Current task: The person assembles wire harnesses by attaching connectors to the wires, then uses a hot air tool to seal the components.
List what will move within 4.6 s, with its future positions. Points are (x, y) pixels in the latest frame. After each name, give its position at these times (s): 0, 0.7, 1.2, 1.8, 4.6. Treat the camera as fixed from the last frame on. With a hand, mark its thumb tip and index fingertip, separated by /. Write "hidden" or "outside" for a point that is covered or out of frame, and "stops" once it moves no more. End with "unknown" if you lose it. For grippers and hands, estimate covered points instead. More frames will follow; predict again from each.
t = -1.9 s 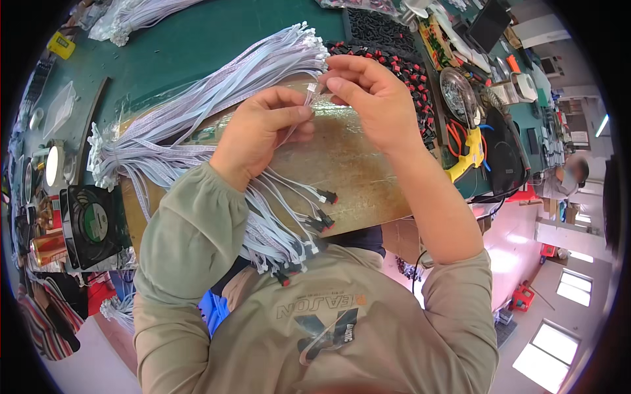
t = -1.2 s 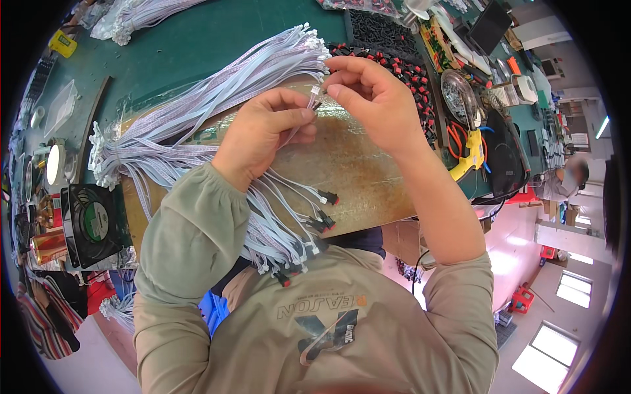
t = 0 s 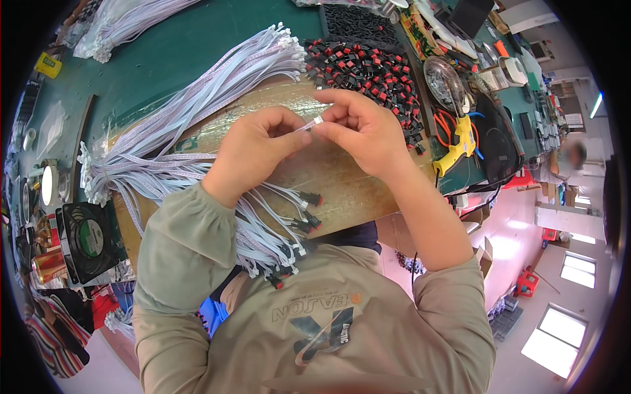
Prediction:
white ribbon cable with connectors: (310, 125) (298, 119) (299, 108) (291, 106) hidden
left hand: (306, 137)/(302, 135) (303, 132)/(300, 132) (298, 120)/(298, 117) (295, 114)/(294, 117) unknown
right hand: (323, 131)/(317, 99) (331, 108)/(323, 82) (335, 104)/(329, 97) (339, 110)/(331, 108) (328, 116)/(318, 110)

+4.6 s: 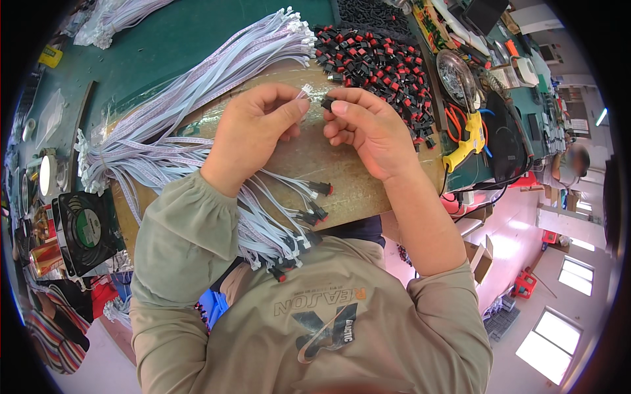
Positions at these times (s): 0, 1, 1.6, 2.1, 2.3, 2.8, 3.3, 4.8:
yellow soldering gun: (473, 135) (473, 135) (473, 135) (473, 135) (473, 135) (472, 135) (488, 142) (402, 179)
white ribbon cable with connectors: hidden (289, 95) (287, 97) (273, 102) (284, 97) (280, 98) (281, 96) (280, 90)
black and red switch: (328, 102) (311, 98) (309, 98) (298, 102) (308, 98) (303, 98) (304, 98) (304, 92)
right hand: (339, 104)/(328, 97) (320, 98)/(310, 88) (317, 100)/(307, 89) (420, 125)/(418, 115) (476, 147)/(475, 160) (466, 142)/(465, 162) (473, 168)/(472, 135) (394, 213)/(395, 174)

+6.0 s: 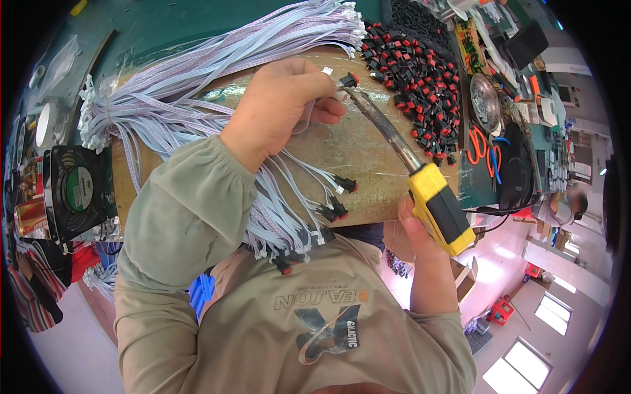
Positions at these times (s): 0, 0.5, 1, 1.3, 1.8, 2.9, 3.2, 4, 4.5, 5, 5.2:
yellow soldering gun: (433, 199) (432, 198) (506, 160) (492, 162) stops
white ribbon cable with connectors: (325, 73) (323, 72) (324, 77) (332, 77) (343, 83) (354, 94) (353, 94) (353, 86) (351, 95) (354, 107) (351, 103)
black and red switch: (349, 81) (347, 80) (350, 81) (358, 81) (370, 89) (376, 100) (375, 101) (378, 97) (373, 102) (370, 113) (370, 114)
left hand: (333, 83)/(323, 89) (332, 81)/(322, 87) (328, 87)/(321, 91) (338, 85)/(330, 92) (349, 95)/(341, 100) (353, 112)/(348, 108) (351, 111)/(346, 104) (356, 103)/(348, 101) (353, 111)/(345, 107) (357, 121)/(344, 115) (352, 113)/(346, 115)
right hand: (399, 218)/(405, 206) (400, 217)/(404, 203) (497, 168)/(487, 155) (497, 169)/(485, 163) (450, 151)/(449, 138) (384, 111)/(376, 92) (382, 111)/(377, 93) (382, 107)/(378, 88) (379, 112)/(377, 93) (376, 117)/(368, 107) (380, 112)/(368, 114)

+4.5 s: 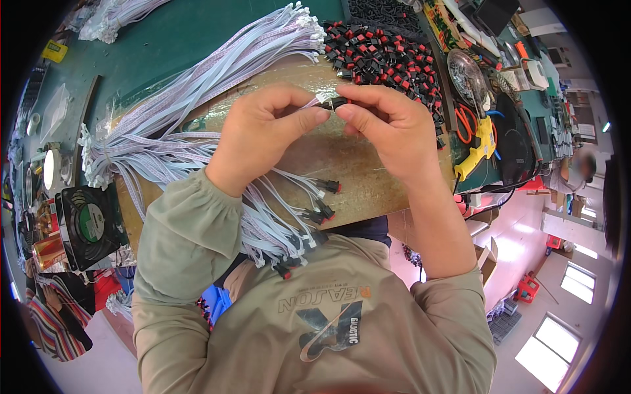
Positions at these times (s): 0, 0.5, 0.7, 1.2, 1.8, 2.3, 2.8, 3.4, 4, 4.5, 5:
white ribbon cable with connectors: (317, 99) (323, 110) (319, 107) (313, 170) hidden hidden hidden hidden hidden hidden hidden
white ribbon cable with connectors: hidden hidden hidden hidden (306, 60) (317, 90) (307, 73) (298, 73) (289, 68) stops
black and red switch: (339, 102) (339, 114) (340, 114) (346, 176) hidden hidden hidden hidden hidden hidden hidden
small black heat-shrink sleeve: hidden hidden hidden hidden hidden hidden hidden hidden (312, 52) (302, 57) (300, 58)
left hand: (320, 115)/(315, 112) (326, 123)/(316, 120) (320, 117)/(318, 119) (305, 105)/(306, 96) (288, 78)/(288, 71) (307, 106)/(308, 101) (300, 88)/(298, 84) (298, 85)/(294, 79) (286, 83)/(285, 74) stops
right hand: (345, 110)/(342, 92) (345, 116)/(338, 108) (348, 110)/(340, 114) (332, 179)/(333, 164) (353, 189)/(353, 170) (385, 12)/(389, 7) (389, 19)/(378, 14) (393, 4)/outside (321, 47)/(316, 38) (312, 46)/(307, 40) (310, 49)/(305, 42)

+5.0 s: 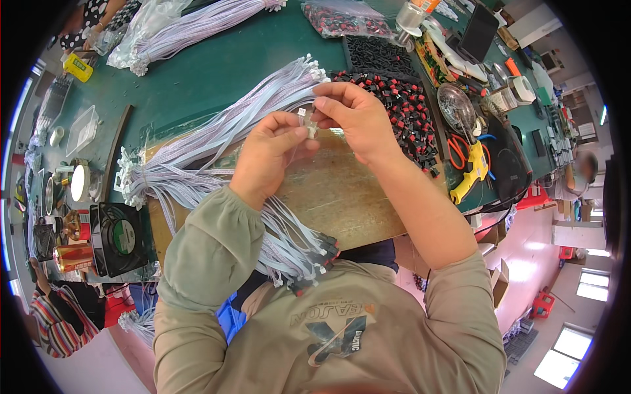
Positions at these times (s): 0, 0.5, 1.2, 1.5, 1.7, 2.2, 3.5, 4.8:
white ribbon cable with connectors: (302, 117) (302, 116) (303, 118) (308, 119) (309, 121) (326, 149) (312, 132) (312, 131)
black and red switch: hidden hidden hidden hidden hidden hidden (357, 131) (336, 137)
small black heat-shrink sleeve: (313, 107) (309, 120) (309, 122) hidden hidden hidden hidden hidden
left hand: (302, 129)/(298, 122) (301, 129)/(298, 121) (303, 130)/(301, 123) (306, 132)/(304, 123) (309, 135)/(305, 125) (321, 160)/(321, 146) (319, 142)/(319, 143) (318, 141)/(317, 143)
right hand: (320, 100)/(316, 93) (325, 109)/(322, 104) (319, 116)/(315, 106) (316, 122)/(310, 110) (317, 126)/(310, 113) (336, 156)/(335, 148) (363, 119)/(356, 123) (343, 140)/(335, 130)

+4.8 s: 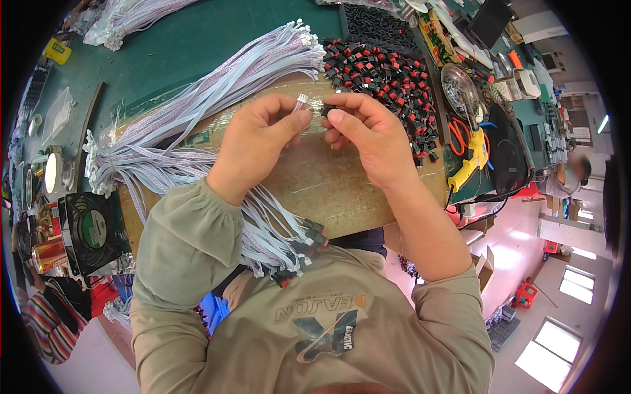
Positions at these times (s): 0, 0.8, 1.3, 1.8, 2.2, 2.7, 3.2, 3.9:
yellow soldering gun: (476, 153) (476, 153) (476, 153) (476, 153) (476, 153) (476, 150) (479, 145) (417, 174)
white ribbon cable with connectors: (300, 102) (290, 103) (289, 102) (287, 104) (274, 105) (276, 101) (276, 100) (281, 98)
black and red switch: (327, 110) (319, 107) (317, 108) (314, 109) (302, 106) (302, 103) stops
left hand: (307, 115)/(305, 116) (303, 110)/(300, 114) (299, 109)/(299, 113) (297, 111)/(293, 114) (287, 110)/(284, 118) stops
right hand: (336, 114)/(326, 102) (325, 114)/(323, 100) (321, 115)/(318, 101) (320, 116)/(317, 102) (383, 124)/(386, 102) (465, 160)/(468, 182) (461, 179)/(457, 158) (402, 219)/(388, 187)

